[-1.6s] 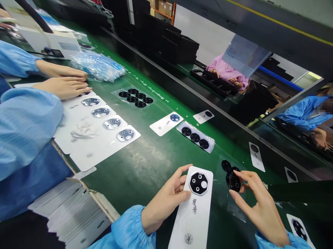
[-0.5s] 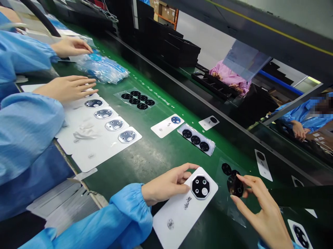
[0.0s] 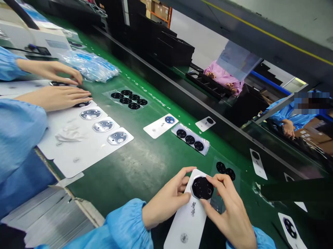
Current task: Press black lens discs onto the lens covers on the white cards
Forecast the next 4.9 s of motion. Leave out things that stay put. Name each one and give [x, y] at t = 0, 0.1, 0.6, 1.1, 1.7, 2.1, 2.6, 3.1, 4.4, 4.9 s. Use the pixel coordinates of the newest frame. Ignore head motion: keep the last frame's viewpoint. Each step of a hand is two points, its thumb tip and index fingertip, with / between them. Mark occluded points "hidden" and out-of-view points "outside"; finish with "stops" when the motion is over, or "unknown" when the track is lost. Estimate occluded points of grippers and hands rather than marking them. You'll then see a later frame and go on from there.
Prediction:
white phone back card: [191, 211] [191, 211] [190, 211] [190, 211] [187, 213] [184, 213] [183, 214] [183, 213] [186, 214] [191, 232]
black lens disc: [202, 188] [201, 188] [200, 186] [200, 186] [198, 186] [196, 186] [194, 186] [194, 185] [198, 189] [199, 203]
left hand: [193, 198]/[199, 171] [194, 198]/[199, 171] [195, 195]/[198, 170] [195, 195]/[197, 170] [194, 184]/[196, 169] [193, 179]/[195, 172] [192, 177]/[194, 171] [191, 177]/[193, 170] [199, 190]/[197, 172] [206, 188]/[191, 189]
right hand: [206, 196]/[205, 181] [205, 197]/[204, 180] [203, 195]/[202, 177] [203, 195]/[200, 177] [202, 190]/[198, 176] [199, 190]/[198, 177] [199, 199]/[200, 185] [216, 186]/[215, 173] [206, 185]/[205, 190] [205, 185]/[212, 200]

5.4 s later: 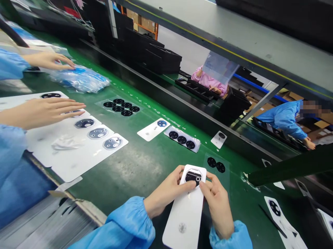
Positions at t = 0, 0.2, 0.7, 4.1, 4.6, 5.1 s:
white phone back card: [187, 206] [186, 207] [189, 191] hidden hidden hidden
black lens disc: [193, 178] [193, 179] [189, 166] hidden hidden hidden
left hand: [198, 180]/[193, 174] [198, 187]/[197, 176] [187, 165]/[184, 170] outside/[83, 241] outside outside

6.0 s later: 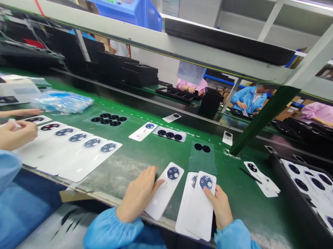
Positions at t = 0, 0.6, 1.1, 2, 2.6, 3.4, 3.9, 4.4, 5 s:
white phone back card: [164, 191] [158, 180] [164, 189] [167, 192] [167, 192] [167, 197] [168, 198] [168, 199] [171, 192]
white phone back card: hidden [188, 207] [190, 205] [188, 195] [188, 195] [189, 204] [190, 202] [190, 204] [190, 200]
white phone back card: hidden [206, 203] [206, 206] [212, 212] [212, 214] [212, 208] stops
white phone back card: [201, 205] [218, 208] [220, 211] [239, 220] [238, 217] [238, 214] stops
left hand: [163, 178]/[161, 176] [179, 201]/[186, 190] [182, 207]/[186, 192] [210, 191]/[217, 190] [209, 192]/[217, 190] [171, 177]/[176, 175] [172, 178]/[177, 178] [174, 178]/[179, 175] [183, 188]/[185, 199]
right hand: [204, 187]/[205, 185] [220, 189]/[218, 186] [226, 194]/[226, 193] [241, 197]/[231, 191] [239, 196]/[232, 192] [205, 185]/[196, 178] [204, 185]/[197, 178] [203, 184]/[198, 179] [246, 174]/[246, 179]

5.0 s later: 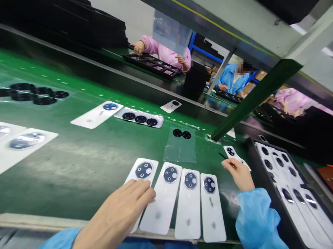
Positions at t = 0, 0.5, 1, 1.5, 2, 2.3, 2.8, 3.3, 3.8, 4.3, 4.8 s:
small dark putty piece: hidden hidden hidden [230, 219] [237, 203] [226, 187] [220, 189] [212, 187] stops
left hand: [148, 195]/[151, 205] [207, 236]/[202, 239] [212, 209]/[213, 216] [228, 213]/[227, 231] [224, 205]/[224, 211] [211, 200]/[213, 200] stops
right hand: [225, 162]/[224, 166] [208, 143]/[208, 141] [217, 210]/[218, 218] [234, 227]/[232, 225] [238, 203]/[238, 206] [228, 188]/[225, 186] [221, 187]/[221, 191] [219, 187]/[214, 188] [220, 186]/[213, 188] [220, 185]/[214, 189] [219, 183]/[215, 187]

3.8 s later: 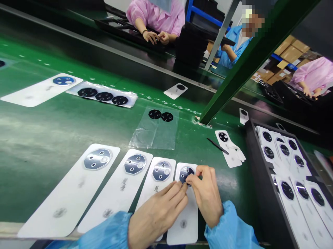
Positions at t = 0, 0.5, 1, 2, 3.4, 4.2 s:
small dark putty piece: [186, 181] [187, 181] [187, 181] [190, 174] [181, 176] [209, 158]
left hand: [180, 202]/[186, 195] [179, 201]/[185, 194] [179, 200]/[185, 194] [174, 194]/[182, 187] [172, 196]/[180, 188] [160, 218]/[168, 210]
right hand: [197, 180]/[187, 182] [196, 180]/[187, 183] [196, 177]/[189, 182] [191, 175]/[194, 168] [189, 173]/[182, 178] [213, 161]/[209, 159]

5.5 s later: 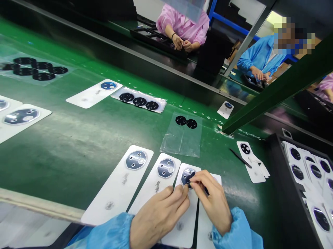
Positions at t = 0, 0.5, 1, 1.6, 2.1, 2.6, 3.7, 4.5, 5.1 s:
small dark putty piece: [190, 181] [188, 182] [190, 181] [187, 183] [208, 169] [201, 173] [185, 174] [183, 176] [198, 178]
left hand: [180, 203]/[187, 196] [180, 202]/[186, 196] [180, 203]/[186, 196] [181, 203]/[186, 195] [179, 198]/[184, 198] [178, 192]/[182, 189] [177, 195]/[182, 191] [178, 195]/[182, 191] [146, 199]/[158, 194]
right hand: [195, 182]/[190, 183] [195, 180]/[189, 185] [197, 181]/[190, 183] [197, 183]/[188, 188] [214, 166]/[205, 168] [203, 172]/[199, 167] [193, 171]/[186, 175] [191, 173]/[184, 177] [200, 181]/[196, 178]

